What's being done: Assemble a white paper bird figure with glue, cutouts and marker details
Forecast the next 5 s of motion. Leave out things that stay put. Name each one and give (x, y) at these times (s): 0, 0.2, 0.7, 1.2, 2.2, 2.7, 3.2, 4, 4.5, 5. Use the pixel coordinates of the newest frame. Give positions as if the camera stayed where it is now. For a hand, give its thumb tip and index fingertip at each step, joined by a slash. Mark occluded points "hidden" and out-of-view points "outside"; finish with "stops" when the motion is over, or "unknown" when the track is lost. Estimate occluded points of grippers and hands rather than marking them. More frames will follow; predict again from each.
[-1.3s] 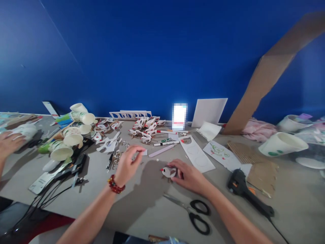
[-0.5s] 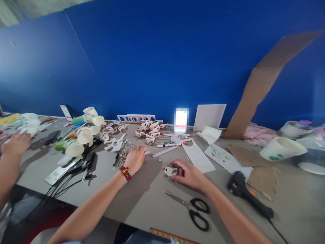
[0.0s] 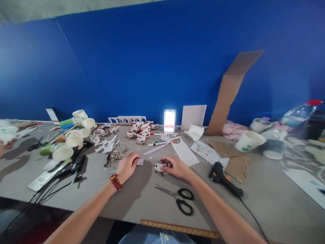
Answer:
black-handled scissors: (176, 196) (176, 196) (176, 196) (176, 196) (176, 196) (176, 196) (176, 196) (176, 196) (176, 196) (179, 182)
small brown cardboard piece: hidden hidden hidden hidden hidden hidden hidden hidden (167, 141) (150, 147)
left hand: (138, 159)/(140, 160) (138, 159)/(141, 160) (142, 160)/(143, 160) (145, 161)/(144, 159) (157, 137)/(157, 138) (162, 140)/(161, 138) (163, 139)/(162, 139) (160, 137)/(160, 139) (165, 139)/(166, 142) (150, 149)/(149, 149)
right hand: (162, 168)/(161, 162) (162, 167)/(161, 163) (163, 168)/(161, 163) (163, 167)/(161, 163) (164, 139)/(164, 136) (162, 140)/(160, 136) unknown

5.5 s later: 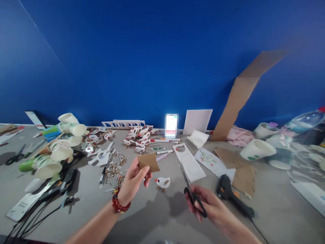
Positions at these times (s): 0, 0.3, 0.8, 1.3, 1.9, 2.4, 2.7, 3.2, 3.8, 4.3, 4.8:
black-handled scissors: (190, 191) (173, 188) (172, 188) (173, 187) (173, 188) (172, 187) (172, 188) (173, 189) stops
small brown cardboard piece: (149, 163) (153, 164) (155, 167) (155, 167) (156, 167) (155, 167) (155, 167) (157, 170) (159, 171) (159, 173) (160, 175)
left hand: (148, 166)/(149, 164) (152, 166)/(154, 163) (154, 169)/(159, 166) (154, 170)/(158, 163) (155, 169)/(158, 164) (155, 168)/(159, 164) (155, 169)/(159, 163) (157, 171)/(161, 168) (159, 173)/(163, 170) (159, 174)/(164, 171) (161, 177)/(165, 176)
right hand: (193, 201)/(187, 197) (177, 198)/(170, 197) (174, 199)/(173, 199) (172, 198)/(174, 200) (172, 196)/(175, 201) (171, 195)/(176, 201) (170, 196)/(176, 202) (172, 198)/(176, 202) (173, 198)/(176, 203) (173, 196)/(176, 204) (175, 197)/(175, 201)

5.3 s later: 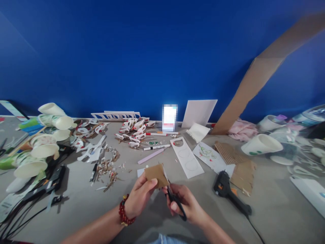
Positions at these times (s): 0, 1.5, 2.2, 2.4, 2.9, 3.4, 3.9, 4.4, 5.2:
small brown cardboard piece: (156, 176) (158, 179) (161, 183) (160, 182) (161, 182) (162, 183) (163, 182) (164, 179) (153, 170)
left hand: (156, 179)/(160, 174) (160, 183)/(164, 196) (162, 189)/(166, 195) (161, 187)/(164, 196) (164, 187)/(166, 195) (165, 187)/(167, 194) (165, 187)/(168, 192) (165, 182)/(169, 187) (155, 175)/(157, 171)
right hand: (172, 206)/(169, 202) (174, 203)/(168, 203) (175, 204)/(167, 204) (173, 202)/(168, 204) (173, 201)/(169, 204) (171, 203)/(170, 205) (170, 199)/(167, 202) (168, 192)/(167, 199) (173, 198)/(172, 202)

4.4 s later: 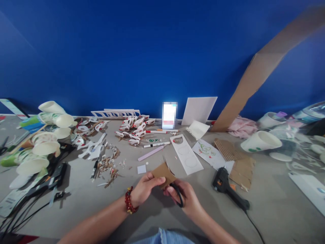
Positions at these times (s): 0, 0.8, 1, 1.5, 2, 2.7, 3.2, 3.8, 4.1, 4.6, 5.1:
black-handled scissors: (174, 185) (172, 184) (170, 188) (170, 191) (170, 190) stops
small brown cardboard piece: (164, 175) (153, 167) (152, 165) (152, 166) (152, 165) (151, 166) (153, 168) (154, 169) (155, 171) (156, 171) (157, 173)
left hand: (165, 178)/(169, 182) (155, 171)/(156, 167) (154, 170)/(154, 170) (155, 171)/(153, 172) (155, 170)/(153, 171) (154, 170)/(153, 172) (156, 172)/(154, 174) (157, 173)/(155, 177) (158, 174)/(156, 179) (159, 175)/(158, 179) (160, 176)/(160, 180)
right hand: (168, 187)/(167, 194) (173, 193)/(172, 197) (170, 200)/(171, 200) (168, 199)/(174, 199) (168, 197)/(175, 199) (167, 197)/(175, 199) (167, 196)/(174, 200) (168, 196)/(173, 200) (167, 197)/(171, 199) (168, 195)/(173, 200) (169, 195)/(173, 199)

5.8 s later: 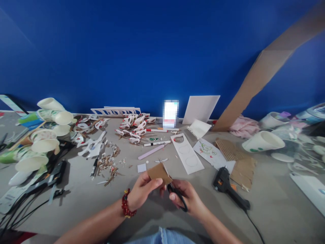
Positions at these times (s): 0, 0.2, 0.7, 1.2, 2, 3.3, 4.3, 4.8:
black-handled scissors: (172, 188) (171, 188) (171, 188) (171, 189) (171, 189) (179, 172) (191, 187) (197, 188)
small brown cardboard piece: (159, 175) (160, 178) (161, 180) (163, 182) (164, 181) (148, 166) (132, 163) (125, 161)
left hand: (161, 178)/(164, 181) (158, 173)/(159, 172) (159, 175)/(160, 177) (159, 175)/(161, 178) (160, 175)/(163, 177) (148, 162)/(148, 164) (134, 166)/(138, 161) (153, 176)/(157, 172)
right hand: (171, 196)/(166, 198) (171, 198)/(174, 201) (170, 197)/(173, 202) (170, 197)/(172, 202) (169, 195)/(171, 201) (177, 178)/(182, 180) (197, 191)/(200, 193) (169, 181)/(166, 173)

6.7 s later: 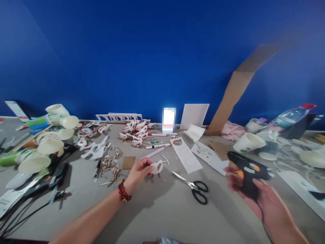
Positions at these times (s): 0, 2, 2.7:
black hot glue gun: (248, 173) hidden (172, 183)

